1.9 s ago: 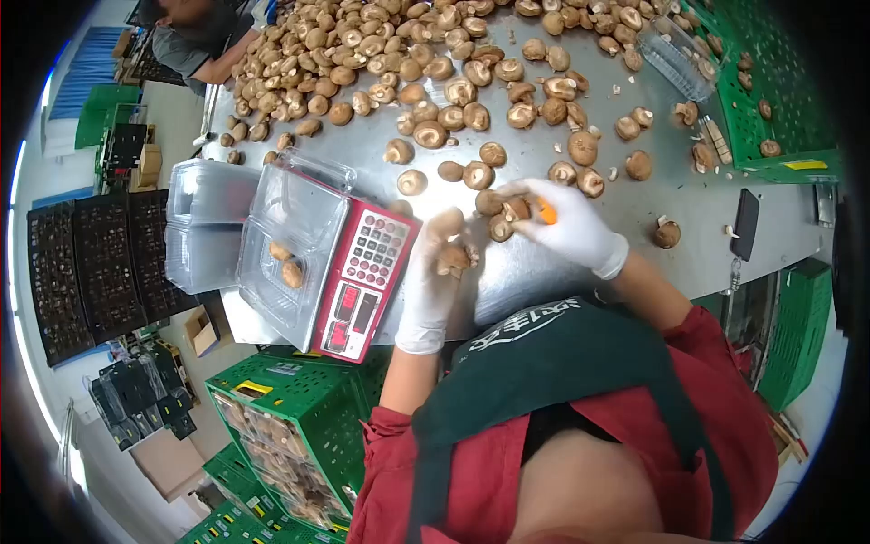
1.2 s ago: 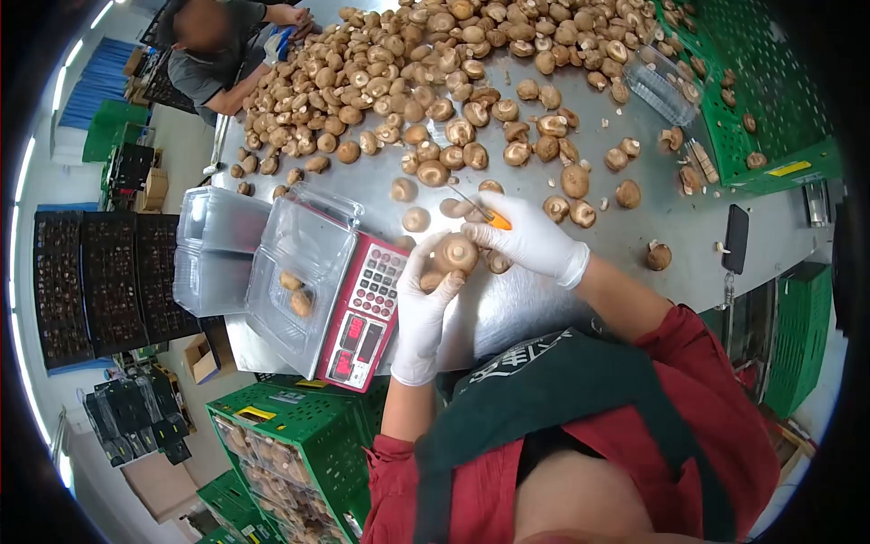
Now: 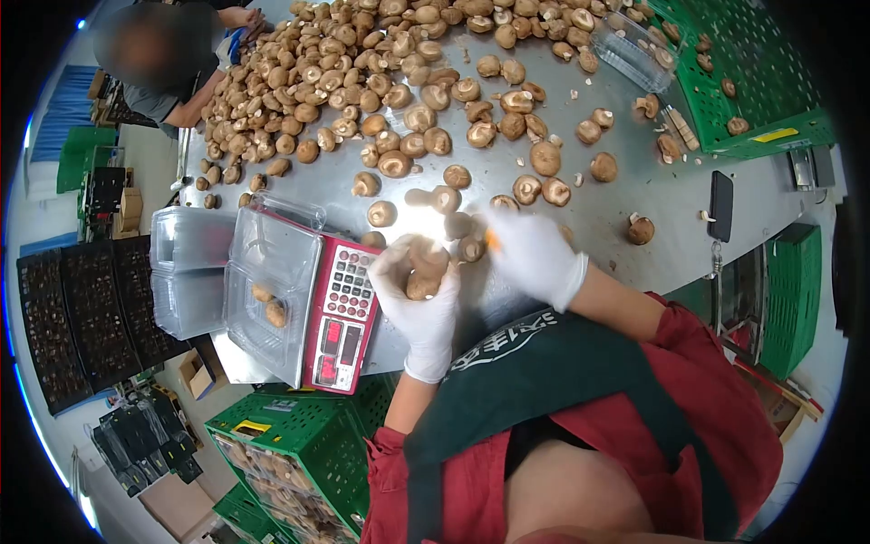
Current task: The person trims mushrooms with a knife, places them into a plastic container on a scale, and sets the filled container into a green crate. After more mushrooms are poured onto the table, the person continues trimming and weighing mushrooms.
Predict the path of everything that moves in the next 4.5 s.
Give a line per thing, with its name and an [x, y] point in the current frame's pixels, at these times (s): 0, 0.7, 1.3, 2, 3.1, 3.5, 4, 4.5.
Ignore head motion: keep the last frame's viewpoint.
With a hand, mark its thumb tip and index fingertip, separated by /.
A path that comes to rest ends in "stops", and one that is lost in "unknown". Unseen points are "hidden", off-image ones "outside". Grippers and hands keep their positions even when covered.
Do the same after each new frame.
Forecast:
orange utility knife: [489, 241] [541, 204] [514, 196] [579, 131] [600, 138] [557, 166] [560, 186] [550, 201]
small handful of brown mushrooms: [426, 271] [252, 311] [258, 320] stops
left hand: [457, 265]/[402, 249] [248, 307]/[224, 302] [484, 262]/[468, 237] [496, 238]/[473, 197] [527, 147]/[522, 127] [475, 160]/[522, 169] [497, 178]/[539, 186] [512, 206]/[498, 174]
right hand: [498, 239]/[482, 209] [538, 211]/[527, 189] [508, 207]/[498, 184] [571, 139]/[552, 111] [580, 138]/[562, 119] [524, 169]/[525, 165] [528, 189]/[529, 175] [540, 204]/[530, 168]

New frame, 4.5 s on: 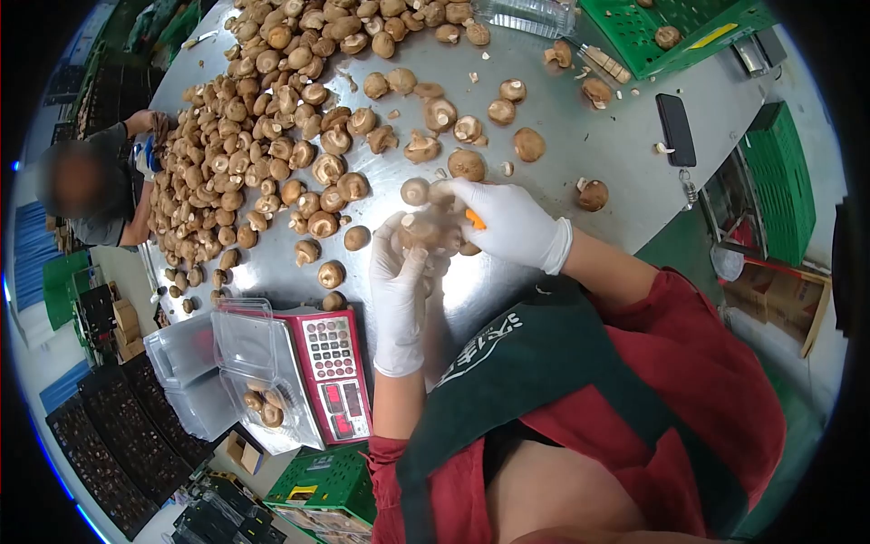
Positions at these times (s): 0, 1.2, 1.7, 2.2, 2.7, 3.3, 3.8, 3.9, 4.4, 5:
orange utility knife: [473, 218] [455, 246] [483, 166] [466, 140] [446, 160] [449, 182] [459, 192] [457, 189] [462, 187] [486, 173]
few shiitake mushrooms: hidden hidden [346, 179] [374, 155] [397, 208] [401, 225] [422, 239] [423, 234] [409, 224] [406, 238]
left hand: [426, 248]/[407, 214] [424, 247]/[405, 249] [366, 173]/[352, 158] [384, 156]/[375, 137] [369, 186]/[402, 178] [388, 204]/[407, 200] [415, 233]/[431, 235] [411, 226]/[429, 224] [416, 222]/[413, 209] [416, 251]/[399, 220]
right hand: [463, 224]/[438, 192] [450, 249]/[423, 207] [475, 172]/[460, 151] [449, 147]/[437, 123] [418, 178]/[409, 161] [416, 207]/[419, 189] [430, 217]/[428, 209] [425, 209]/[422, 198] [441, 199]/[430, 175] [476, 183]/[462, 154]

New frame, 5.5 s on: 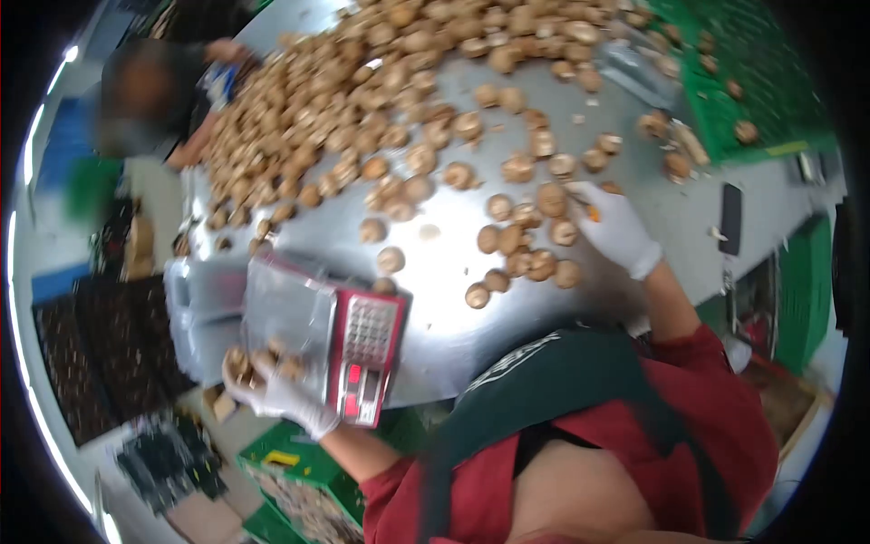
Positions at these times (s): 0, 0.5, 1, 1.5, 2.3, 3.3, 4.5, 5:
orange utility knife: [590, 209] [642, 187] [656, 190] [655, 193] [684, 257] [670, 210] [694, 291] [708, 351]
few shiitake mushrooms: [247, 366] [278, 366] [278, 366] [278, 366] [278, 366] hidden hidden hidden
large brown mushroom: hidden [495, 92] [497, 85] [520, 112] [302, 307] hidden hidden hidden
large handful of brown mushrooms: hidden [532, 240] [532, 240] [532, 240] [532, 240] [529, 235] [650, 301] hidden
left hand: [251, 359]/[230, 357] [396, 269]/[377, 245] [493, 110]/[506, 74] [519, 123]/[515, 98] [321, 306]/[288, 291] [518, 292]/[483, 239] [663, 336]/[669, 284] [632, 320]/[652, 310]
right hand: [579, 210]/[566, 185] [638, 188]/[630, 167] [652, 189]/[642, 170] [651, 191]/[637, 171] [673, 213]/[662, 189] [650, 178]/[640, 164] [689, 276]/[674, 261] [705, 336]/[699, 326]

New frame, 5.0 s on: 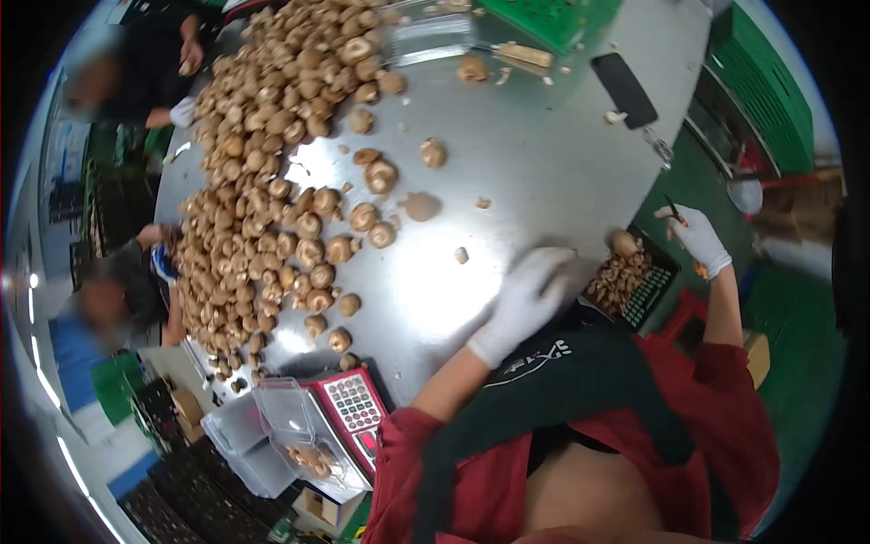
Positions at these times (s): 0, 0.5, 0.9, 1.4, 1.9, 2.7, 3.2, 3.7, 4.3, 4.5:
orange utility knife: [687, 238] [420, 133] [395, 153] [429, 179] [441, 227] [432, 214] [348, 220] [377, 191] [364, 225] [355, 245]
handful of stemmed mushrooms: hidden [315, 304] [316, 301] [341, 254] [349, 260] [391, 326] hidden hidden hidden hidden
round brown mushroom: hidden hidden hidden hidden hidden hidden hidden [366, 205] [329, 251] [333, 282]
left hand: [556, 276]/[570, 254] [322, 310]/[304, 306] [319, 302]/[294, 295] [367, 259]/[317, 237] [357, 273]/[340, 243] [397, 344]/[396, 310] [332, 298]/[340, 292] [345, 255]/[325, 245] [356, 293]/[312, 274] [344, 291]/[321, 269]
right hand: [673, 226]/[661, 219] [389, 137]/[377, 139] [373, 165]/[367, 164] [386, 185]/[388, 183] [400, 209]/[407, 219] [438, 224]/[430, 214] [352, 229]/[341, 216] [370, 207]/[358, 192] [326, 235]/[336, 240] [326, 266]/[347, 267]

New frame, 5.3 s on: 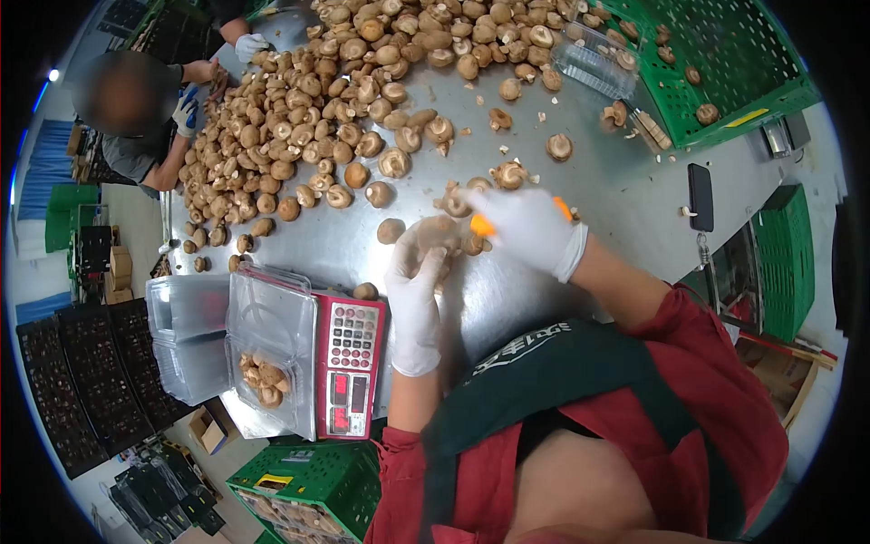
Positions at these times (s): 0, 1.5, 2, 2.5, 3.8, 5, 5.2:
orange utility knife: [484, 224] [608, 167] [603, 168] [568, 152] [697, 314] [581, 184] [582, 183]
round brown mushroom: [432, 241] [266, 394] [266, 394] [266, 394] [266, 394] hidden hidden
left hand: [439, 245]/[431, 222] [312, 326]/[287, 309] [399, 234]/[397, 212] [423, 245]/[399, 222] [647, 298]/[657, 278] [210, 205]/[208, 210] [209, 193]/[212, 191]
right hand: [484, 227]/[469, 199] [599, 171]/[584, 150] [594, 165]/[574, 144] [558, 157]/[530, 141] [690, 316]/[681, 299] [579, 179]/[575, 167] [579, 177]/[574, 165]

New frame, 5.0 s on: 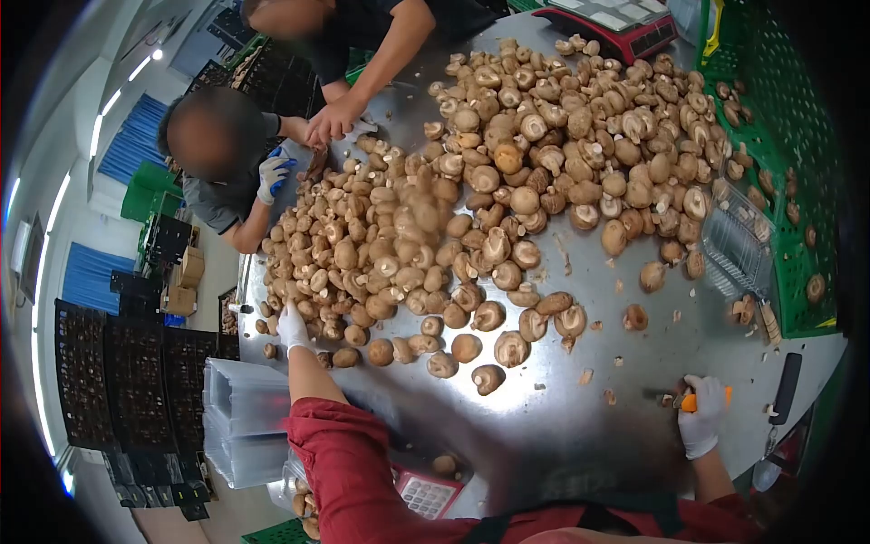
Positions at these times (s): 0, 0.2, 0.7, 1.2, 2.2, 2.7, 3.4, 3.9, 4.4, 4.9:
heap of shiitake mushrooms: [356, 245] [360, 247] [362, 241] [437, 241] [402, 244] [414, 230] [478, 229] [497, 248] [456, 264] [490, 290]
left hand: [292, 297]/[289, 297] [292, 287]/[296, 282] [314, 281]/[322, 273] [415, 221]/[425, 205] [276, 271]/[267, 276] [274, 247]/[288, 243] [421, 167]/[436, 166] [484, 182]/[458, 154] [358, 269]/[338, 256] [449, 279]/[419, 260]

